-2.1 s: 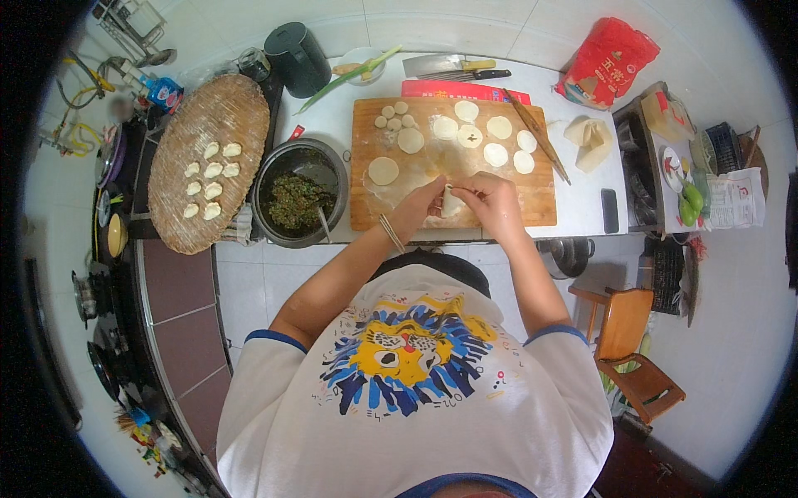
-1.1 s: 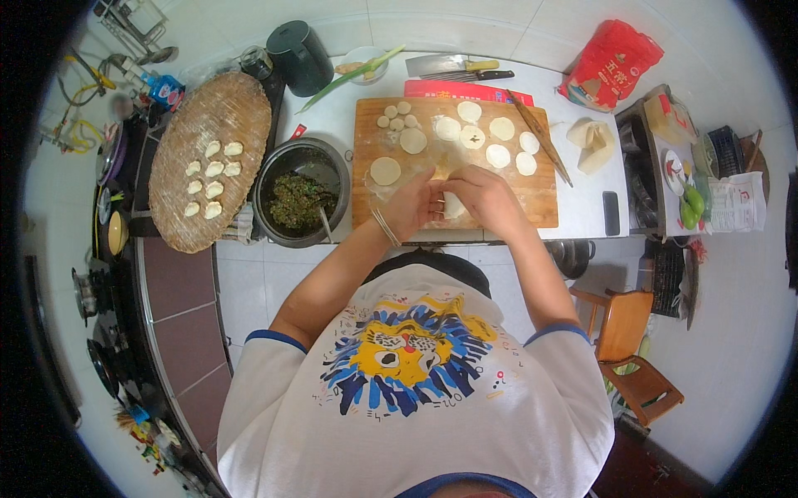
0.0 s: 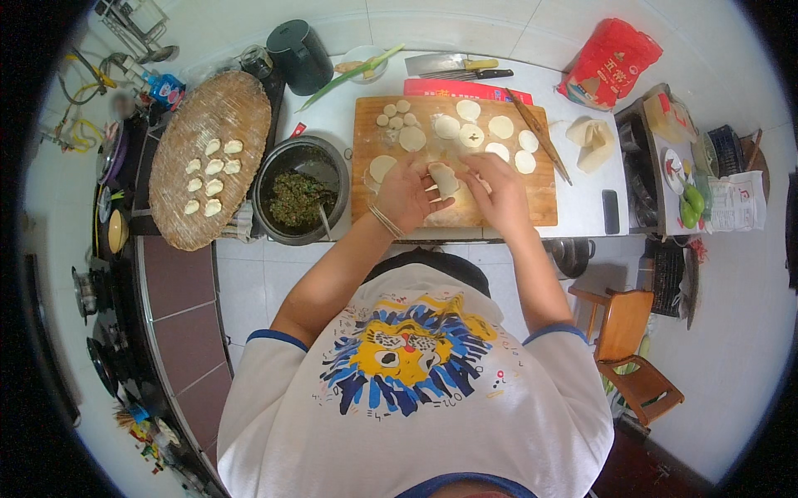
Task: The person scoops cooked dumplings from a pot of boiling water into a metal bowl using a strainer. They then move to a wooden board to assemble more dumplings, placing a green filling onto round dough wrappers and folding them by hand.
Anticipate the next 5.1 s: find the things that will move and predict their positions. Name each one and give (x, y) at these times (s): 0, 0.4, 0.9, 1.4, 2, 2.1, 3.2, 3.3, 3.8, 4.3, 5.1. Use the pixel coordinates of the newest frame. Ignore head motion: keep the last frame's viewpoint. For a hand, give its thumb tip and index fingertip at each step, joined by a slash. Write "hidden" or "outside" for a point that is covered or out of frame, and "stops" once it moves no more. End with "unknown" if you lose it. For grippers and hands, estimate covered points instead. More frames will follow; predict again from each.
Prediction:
folded dumpling: (443, 179) (447, 174) (448, 169) (450, 175) (455, 180) (457, 180) (445, 178) (446, 180) (455, 191) (453, 194) (439, 198)
left hand: (412, 151)/(448, 166) (408, 152)/(451, 161) (406, 151)/(449, 155) (413, 155)/(453, 161) (430, 167)/(456, 165) (433, 168)/(457, 166) (419, 159)/(448, 163) (416, 156)/(450, 164) (437, 168)/(463, 176) (437, 162)/(465, 180) (428, 158)/(461, 183)
right hand: (468, 178)/(465, 164) (465, 195)/(465, 189) (473, 189)/(477, 175) (471, 189)/(470, 182) (471, 187)/(474, 182) (471, 186)/(476, 183) (474, 188)/(471, 172) (479, 186)/(473, 172) (466, 189)/(468, 177) (473, 191)/(469, 184) (462, 191)/(452, 183)

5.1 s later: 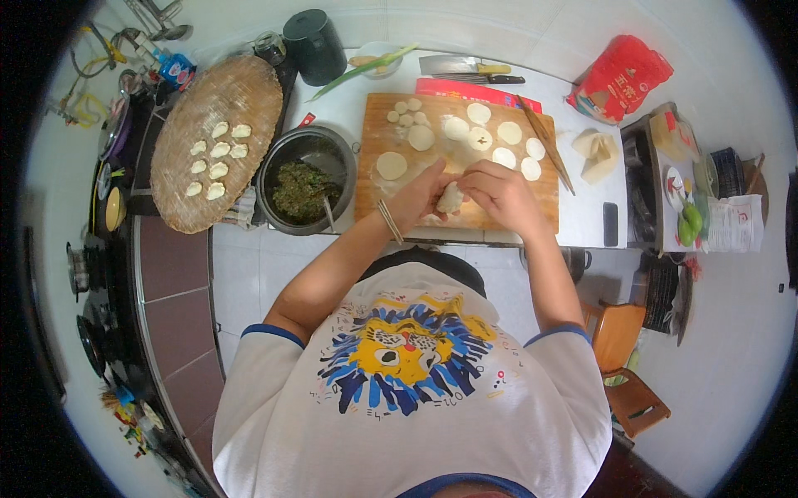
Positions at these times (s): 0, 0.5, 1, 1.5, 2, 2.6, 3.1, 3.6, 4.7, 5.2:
folded dumpling: (450, 197) (411, 187) (355, 185) (298, 181) (226, 170) (206, 131) stops
round dough wrapper: (420, 138) (420, 138) (420, 138) (420, 138) (420, 138) (420, 138) (420, 138) (421, 139) (444, 166) (420, 176)
left hand: (440, 156)/(470, 184) (392, 150)/(434, 165) (340, 157)/(382, 158) (275, 169)/(319, 158) (217, 203)/(245, 191) (198, 224)/(222, 206) (277, 171)/(303, 166) (381, 173)/(382, 158) (445, 168)/(439, 158) (409, 166)/(419, 162)
right hand: (472, 191)/(463, 183) (435, 179)/(429, 170) (377, 175)/(379, 172) (317, 184)/(315, 164) (246, 169)/(240, 156) (216, 127)/(211, 122) (359, 146)/(364, 138) (425, 145)/(432, 134) (456, 160)/(444, 149) (431, 165)/(418, 158)

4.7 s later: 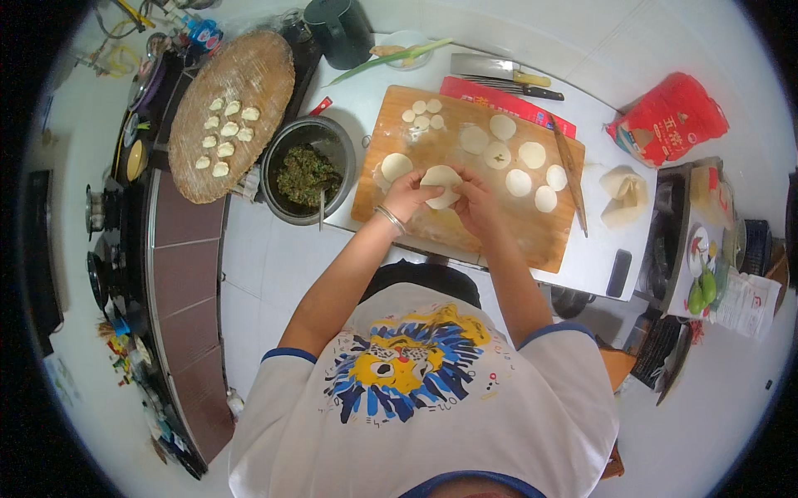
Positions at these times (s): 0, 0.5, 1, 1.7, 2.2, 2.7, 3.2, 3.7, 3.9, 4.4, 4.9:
round dough wrapper: (440, 187) (411, 194) (309, 201) (295, 207) (298, 208) (297, 208) (296, 209) (295, 192) (295, 191) (292, 188) (288, 186)
metal spoon: (322, 207) (322, 207) (322, 207) (318, 176) (312, 198) (307, 209) (330, 187) (296, 170) (304, 181) (323, 182) (319, 162)
left hand: (441, 189)/(440, 175) (402, 181)/(416, 177) (297, 190)/(311, 185) (283, 196)/(297, 193) (285, 199)/(300, 195) (284, 200)/(298, 196) (281, 200)/(297, 196) (270, 179)/(296, 177) (269, 178)/(297, 176) (265, 175)/(296, 170) (261, 174)/(292, 168)
right hand: (454, 183)/(445, 168) (425, 184)/(414, 174) (350, 211)/(344, 187) (333, 179)/(331, 171) (330, 202)/(327, 195) (326, 214)/(322, 209) (346, 174)/(343, 177) (338, 167)/(331, 166) (340, 178)/(332, 176) (360, 182)/(353, 176) (367, 163)/(358, 161)

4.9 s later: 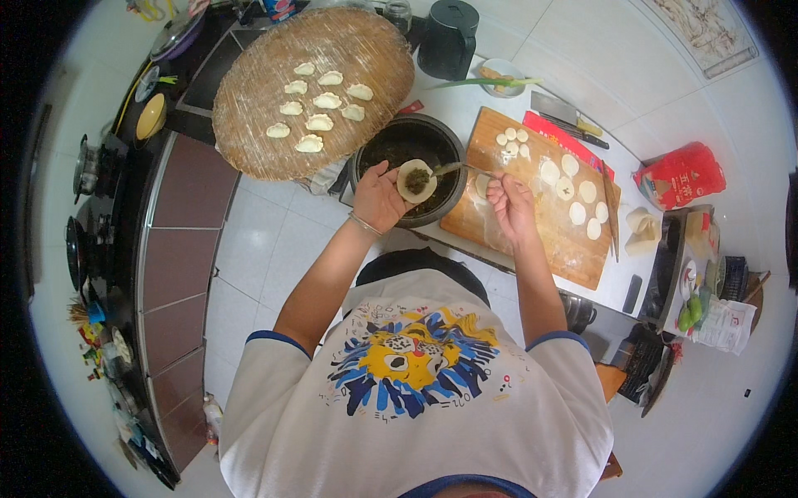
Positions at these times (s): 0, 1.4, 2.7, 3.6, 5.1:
round dough wrapper: (416, 182) (403, 179) (381, 201) (421, 189) (546, 219)
metal spoon: (461, 166) (456, 161) (442, 183) (458, 193) (438, 213)
left hand: (385, 161)/(419, 164) (372, 164)/(402, 160) (355, 187)/(380, 187) (386, 167)/(425, 171) (525, 186)/(554, 203)
right hand: (509, 178)/(496, 173) (491, 160)/(479, 161) (461, 178)/(455, 179) (495, 201)/(487, 196) (550, 247)/(556, 240)

